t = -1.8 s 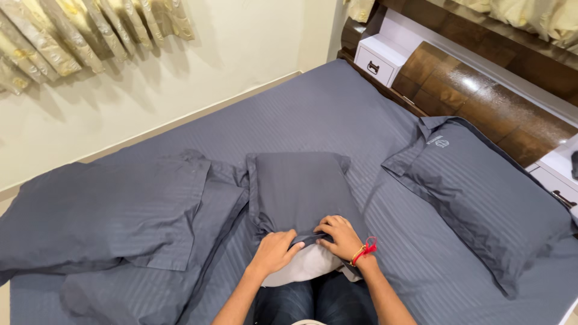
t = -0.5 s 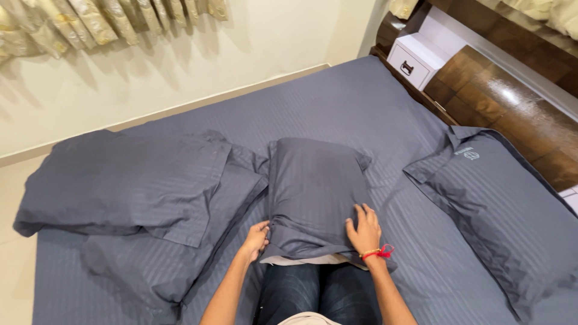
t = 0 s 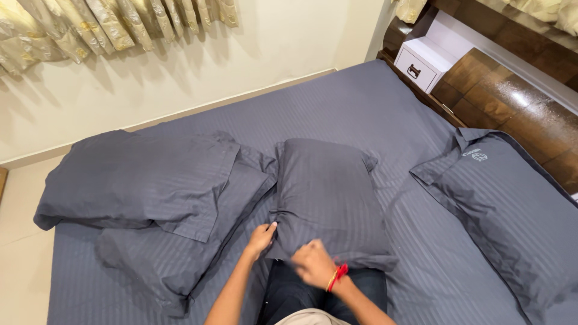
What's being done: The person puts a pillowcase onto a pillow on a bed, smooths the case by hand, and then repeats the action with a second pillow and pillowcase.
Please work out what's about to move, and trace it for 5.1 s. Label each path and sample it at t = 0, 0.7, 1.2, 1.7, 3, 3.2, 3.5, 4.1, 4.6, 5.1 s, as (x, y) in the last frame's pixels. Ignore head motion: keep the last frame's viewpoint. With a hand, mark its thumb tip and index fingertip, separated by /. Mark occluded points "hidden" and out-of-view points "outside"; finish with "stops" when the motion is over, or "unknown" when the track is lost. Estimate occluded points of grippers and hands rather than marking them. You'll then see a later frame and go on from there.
pillow in gray striped pillowcase: (329, 202) (328, 210) (330, 215) (329, 215) (328, 193) (328, 191) (321, 188) (324, 161) (321, 192) (319, 204)
left hand: (277, 224)/(275, 234) (259, 247)/(252, 247) (304, 210)/(278, 195) (307, 208)/(298, 188) (344, 239)/(355, 211) (360, 255)/(376, 228) (351, 210)/(360, 196) (314, 142)/(301, 130) (283, 214)/(265, 204) (305, 246)/(305, 233)
right hand: (298, 271)/(294, 262) (308, 264)/(302, 251) (325, 294)/(315, 285) (369, 222)/(375, 214) (386, 237)/(391, 236) (386, 237)/(380, 238) (386, 225)/(377, 226) (311, 202)/(310, 198) (367, 195)/(372, 189) (346, 257)/(353, 246)

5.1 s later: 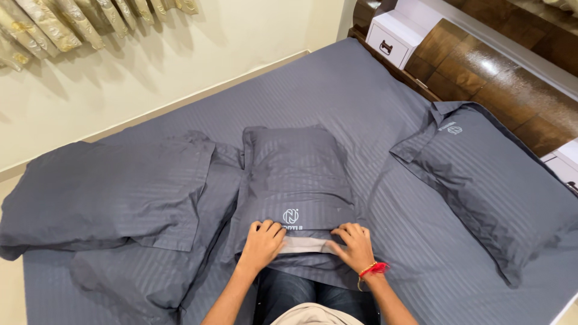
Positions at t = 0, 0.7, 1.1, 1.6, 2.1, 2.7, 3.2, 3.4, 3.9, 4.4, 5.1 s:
pillow in gray striped pillowcase: (296, 199) (294, 195) (295, 194) (314, 177) (315, 185) (315, 187) (318, 187) (316, 185) (316, 185) (317, 185) (316, 190)
left hand: (285, 243)/(285, 230) (283, 239)/(275, 239) (264, 205)/(258, 199) (276, 191)/(266, 183) (251, 206)/(253, 221) (286, 235)/(289, 219) (306, 234)/(316, 203) (309, 214)/(321, 196) (298, 229)/(303, 203) (266, 229)/(271, 224) (260, 243)/(256, 235)
right hand: (328, 248)/(334, 237) (338, 250)/(341, 251) (333, 206)/(337, 201) (353, 199)/(364, 183) (375, 220)/(382, 221) (331, 245)/(331, 229) (337, 230)/(337, 229) (336, 227)/(338, 233) (354, 240)/(351, 232) (316, 241)/(326, 227) (367, 253)/(386, 244)

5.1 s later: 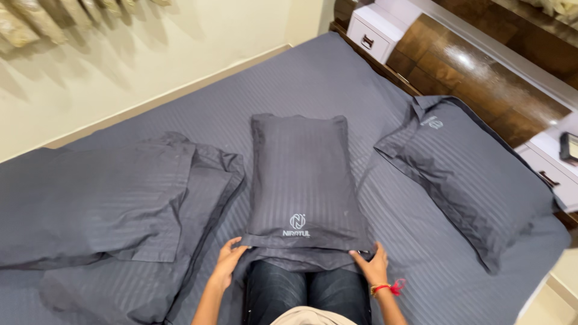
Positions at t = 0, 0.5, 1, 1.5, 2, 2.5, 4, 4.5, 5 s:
pillow in gray striped pillowcase: (303, 188) (306, 189) (298, 175) (300, 175) (291, 174) (291, 181) (302, 102) (344, 74) (344, 74)
left hand: (248, 247)/(243, 238) (238, 250)/(230, 228) (234, 209)/(234, 203) (286, 210)/(278, 206) (274, 208)/(262, 204) (278, 217)/(277, 219) (251, 65)/(235, 51) (299, 153)/(296, 130) (259, 133)/(255, 118)
right hand: (356, 248)/(374, 238) (396, 253)/(394, 242) (366, 202)/(360, 194) (305, 234)/(306, 210) (318, 216)/(340, 200) (304, 211)/(327, 198) (350, 125)/(357, 128) (322, 157)/(350, 140) (340, 165)/(365, 153)

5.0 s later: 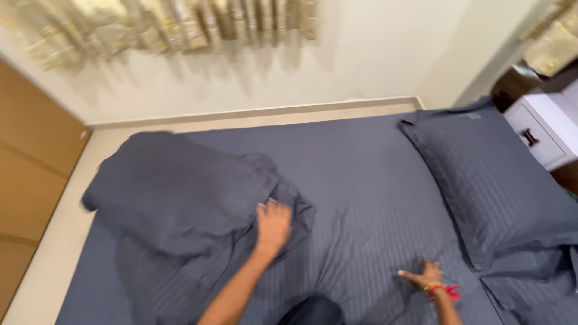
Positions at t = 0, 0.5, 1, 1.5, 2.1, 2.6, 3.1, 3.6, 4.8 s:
gray striped pillowcase with logo: (212, 262) (212, 262) (212, 262) (175, 306) (323, 315) outside outside outside outside
loose gray striped pillowcase: (181, 194) (156, 233) (46, 309) outside outside stops
left hand: (287, 223)/(284, 206) (197, 257)/(197, 254) outside outside outside outside outside outside (216, 318)/(204, 304)
right hand: (390, 271)/(423, 252) (307, 276)/(320, 245) (225, 312)/(253, 286) outside/(174, 324) outside outside outside outside outside

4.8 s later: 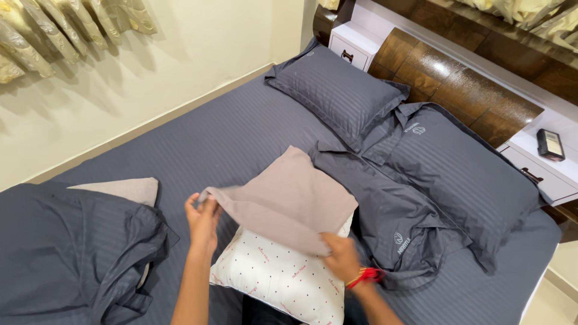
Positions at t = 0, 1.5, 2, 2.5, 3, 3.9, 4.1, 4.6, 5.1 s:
white dotted pillow: (287, 257) (223, 225) (287, 218) (316, 250) (313, 241) stops
beige pillow cover: (287, 200) (219, 183) (221, 181) (249, 190) (246, 185) (275, 143) (279, 159) (287, 172) (281, 155)
left hand: (207, 197)/(197, 194) (278, 245)/(256, 203) (268, 219)/(277, 204) (264, 228)/(272, 217) (263, 221)/(259, 206) (256, 182)/(244, 171) (255, 195)/(248, 185) (252, 199)/(243, 194) (261, 181)/(256, 172)
right hand: (322, 253)/(319, 235) (286, 197)/(298, 195) (329, 221)/(328, 212) (353, 252)/(352, 247) (309, 183)/(308, 176) (319, 166)/(314, 169) (330, 190)/(325, 195) (345, 198)/(349, 199) (292, 184)/(295, 180)

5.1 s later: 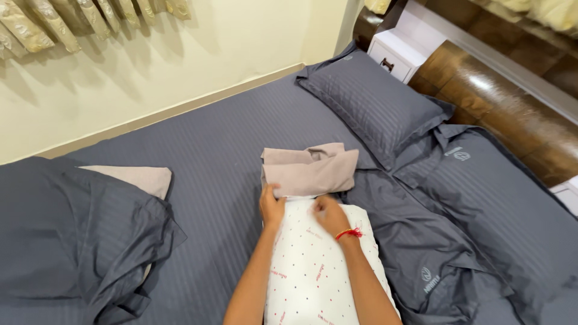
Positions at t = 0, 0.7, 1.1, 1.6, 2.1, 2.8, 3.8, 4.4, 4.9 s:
white dotted pillow: (318, 266) (322, 240) (322, 248) (318, 255) (315, 261) (312, 263) (318, 260) stops
beige pillow cover: (307, 170) (309, 168) (312, 169) (308, 171) (308, 174) (305, 179) stops
left hand: (282, 195)/(278, 185) (264, 194)/(267, 185) (275, 191)/(276, 185) (272, 208)/(273, 198) (311, 198)/(312, 198) (292, 213)/(286, 209) (334, 217)/(320, 198) (339, 222)/(315, 211) (327, 211)/(320, 208)
right hand: (314, 204)/(318, 199) (307, 214)/(318, 204) (308, 213)/(317, 203) (310, 205)/(321, 197) (310, 210)/(320, 192) (345, 198)/(357, 195) (346, 195)/(342, 202) (349, 210)/(356, 204) (351, 209)/(358, 208)

